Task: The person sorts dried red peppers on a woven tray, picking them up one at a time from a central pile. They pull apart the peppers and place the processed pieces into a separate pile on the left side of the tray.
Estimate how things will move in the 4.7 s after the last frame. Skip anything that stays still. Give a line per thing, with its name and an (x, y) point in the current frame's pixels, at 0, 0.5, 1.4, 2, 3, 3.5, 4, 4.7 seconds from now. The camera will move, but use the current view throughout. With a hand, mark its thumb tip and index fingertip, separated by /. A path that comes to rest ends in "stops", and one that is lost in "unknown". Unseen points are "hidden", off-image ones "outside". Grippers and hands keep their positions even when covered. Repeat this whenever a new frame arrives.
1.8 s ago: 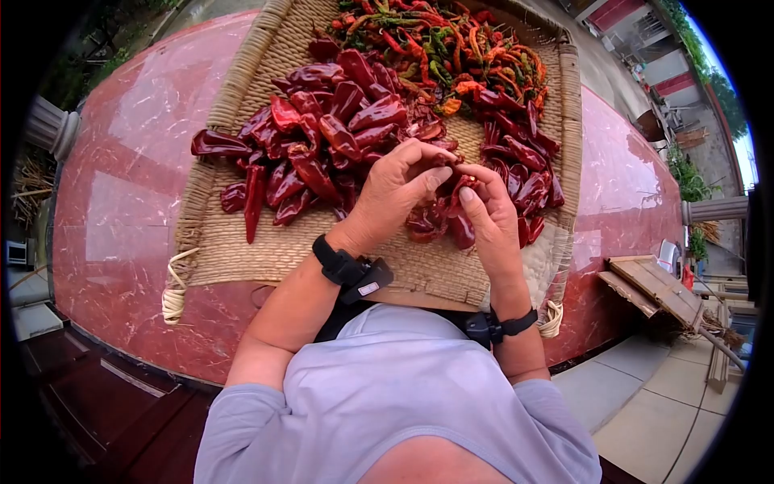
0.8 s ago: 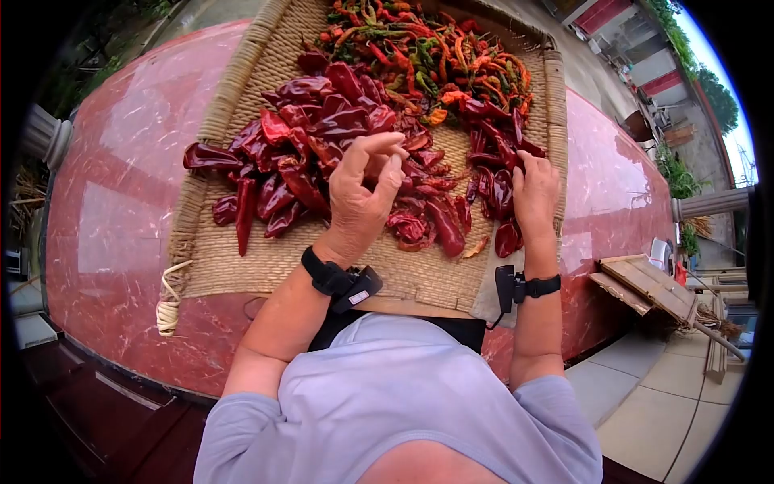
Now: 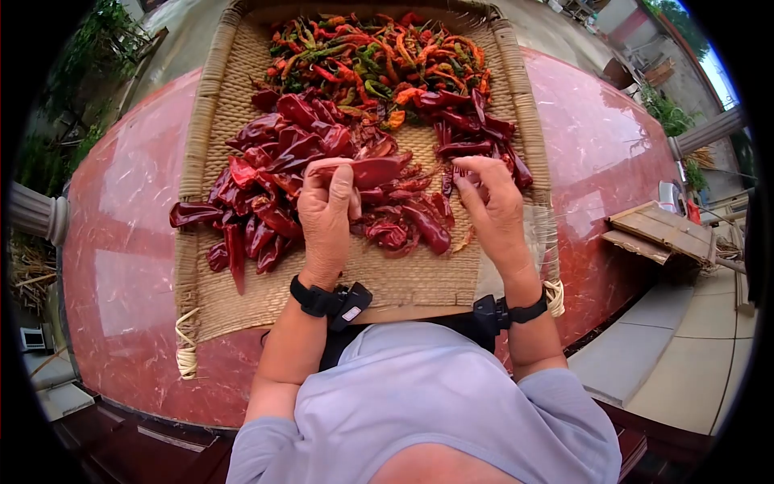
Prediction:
long dark red dried pepper: (518, 167) (527, 155) (296, 144) (297, 170) stops
flat dark red dried pepper: hidden hidden hidden (504, 166) (437, 187) (406, 191) (365, 168) (367, 156)
thin red dried pepper: hidden hidden hidden hidden (436, 211) (417, 221) (430, 194) (413, 194)
left hand: (341, 167)/(350, 162) (365, 177)/(361, 152) (322, 164)/(254, 145) (395, 203)/(394, 172) (365, 178)/(336, 137) (395, 200)/(394, 186) (360, 177)/(328, 144) (388, 195)/(389, 181)
right hand: (462, 185)/(461, 163) (529, 177)/(541, 157) (490, 173)/(509, 145) (513, 159)/(512, 151) (450, 181)/(445, 174) (434, 190)/(429, 177) (459, 186)/(452, 176) (445, 190)/(434, 172)

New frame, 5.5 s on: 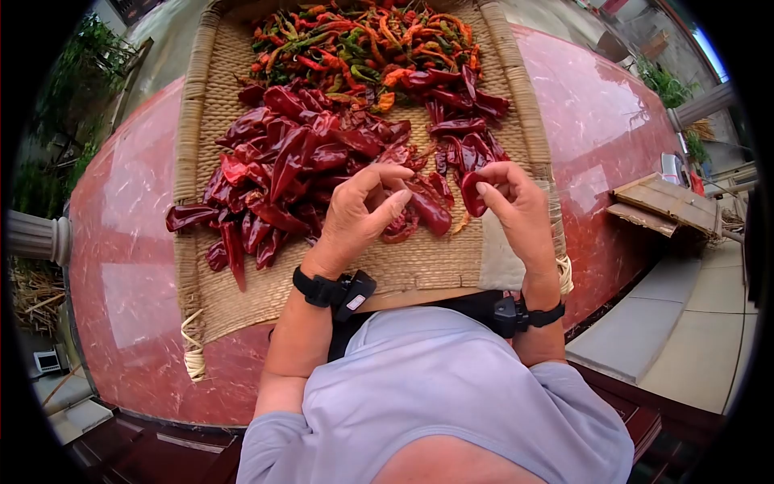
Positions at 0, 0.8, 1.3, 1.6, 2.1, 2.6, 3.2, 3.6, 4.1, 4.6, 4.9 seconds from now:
short red dried pepper: (473, 194) (491, 170) hidden hidden hidden hidden hidden hidden hidden hidden hidden
tapered dark red dried pepper: hidden hidden (495, 141) (412, 192) (341, 148) (356, 151) hidden hidden hidden hidden hidden
wide red dried pepper: hidden hidden hidden hidden hidden (461, 145) (411, 163) (353, 144) (361, 143) stops
left hand: (404, 198)/(406, 175) (394, 185)/(376, 173) (394, 185)/(391, 163) (410, 205)/(412, 174) (354, 159)/(347, 145) (357, 169)/(342, 138) (398, 179)/(379, 139) (349, 157)/(308, 124) (345, 165)/(335, 142) (371, 178)/(367, 159) (409, 205)/(403, 166)
right hand: (480, 190)/(481, 178) (482, 178)/(491, 158) (508, 162)/(510, 146) (429, 195)/(426, 174) (446, 183)/(446, 167) (475, 165)/(481, 157) (445, 174)/(437, 167) (468, 173)/(476, 152) (482, 188)/(492, 168) (460, 183)/(460, 170) (447, 171)/(438, 162)

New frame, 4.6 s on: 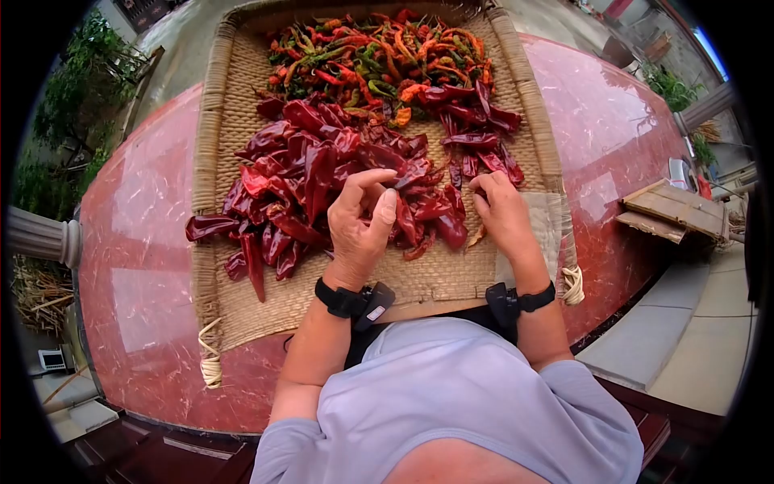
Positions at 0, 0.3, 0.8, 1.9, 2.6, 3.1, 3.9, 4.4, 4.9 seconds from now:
dark red dried pepper: hidden (441, 198) (382, 162) (391, 159) hidden hidden hidden hidden hidden
pointed dark red dried pepper: (472, 140) (472, 140) (472, 140) (472, 140) (472, 140) (467, 140) (368, 181) (352, 169) (352, 169)
left hand: (392, 193)/(388, 174) (428, 219)/(423, 182) (378, 174)/(354, 142) (398, 179)/(393, 189) (398, 303)/(393, 289) (400, 269)/(396, 247) (345, 157)/(327, 130) (449, 184)/(445, 171) (436, 140)/(437, 139)
right hand: (475, 196)/(475, 184) (465, 186)/(456, 178) (472, 184)/(470, 163) (499, 175)/(507, 161) (483, 182)/(482, 169) (488, 157)/(491, 146) (505, 180)/(510, 152) (503, 178)/(501, 155) (496, 170)/(501, 155)

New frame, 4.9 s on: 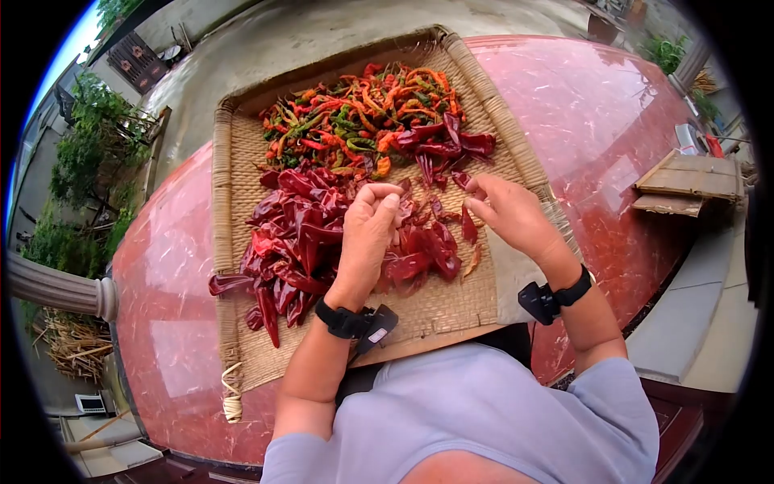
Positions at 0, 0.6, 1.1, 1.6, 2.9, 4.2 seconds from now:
left hand: (396, 193)/(400, 190) (394, 211)/(393, 200) (399, 213)/(397, 196) (389, 211)/(391, 203) (375, 207)/(380, 196) (368, 213)/(317, 188)
right hand: (466, 204)/(471, 186) (463, 190)/(464, 169) (429, 209)/(426, 192) (421, 183)/(419, 161) (440, 163)/(439, 143) (435, 153)/(417, 143)

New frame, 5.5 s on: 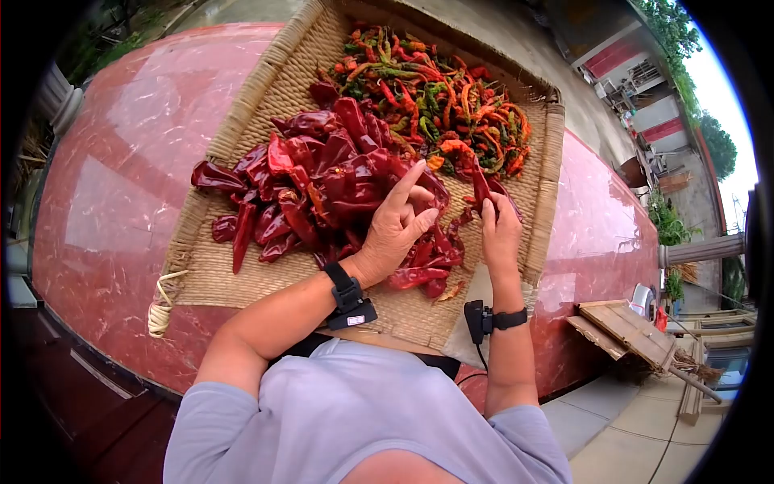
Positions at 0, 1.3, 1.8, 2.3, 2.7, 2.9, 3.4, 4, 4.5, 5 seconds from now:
slender dark red dried pepper: (479, 184) (436, 205) (440, 180) (440, 180) (440, 180) hidden hidden hidden hidden hidden
wrinkled dark red pepper piece: hidden hidden hidden hidden hidden (480, 228) (506, 224) stops
left hand: (432, 214)/(408, 159) (421, 196)/(418, 195) (431, 210)/(404, 153) (448, 234)/(453, 211) (450, 236)/(453, 227) (454, 217)/(456, 201) (449, 275)/(467, 249) (429, 285)/(431, 271) (378, 251)/(384, 235) (388, 285)/(398, 264)
right hand: (483, 202)/(484, 197) (472, 234)/(469, 223) (484, 212)/(502, 196) (481, 231)/(492, 228) (458, 258)/(462, 245) (511, 243)/(513, 236) (534, 244)/(537, 233) (477, 256)/(482, 243) (458, 252)/(463, 237) (459, 252)/(455, 237)

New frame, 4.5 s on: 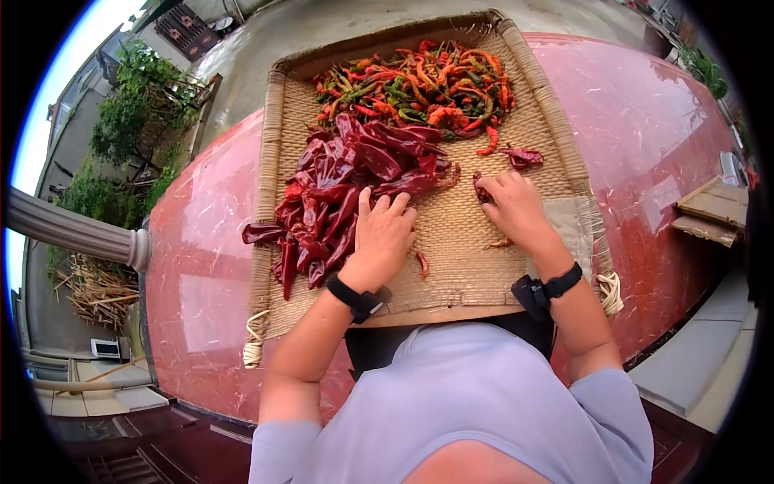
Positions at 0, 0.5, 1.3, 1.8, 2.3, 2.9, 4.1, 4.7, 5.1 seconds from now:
broad dark red dried pepper: (262, 234) (262, 234) (241, 239) (400, 249) (468, 233) (524, 218) (536, 215) stops
pale red dried pepper: hidden hidden (416, 250) (416, 250) (416, 243) (415, 234) (515, 213) stops
left hand: (411, 234)/(409, 219) (412, 256)/(411, 234) (237, 251)/(231, 246) (407, 253)/(408, 243) (433, 222)/(459, 229) (417, 258)/(402, 236) (420, 264)/(423, 257) (426, 269)/(424, 258) (427, 271)/(426, 257)
right hand: (488, 202)/(482, 185) (489, 202)/(475, 190) (500, 176)/(499, 170) (521, 194)/(519, 179) (494, 245)/(483, 232) (545, 218)/(552, 198) unknown

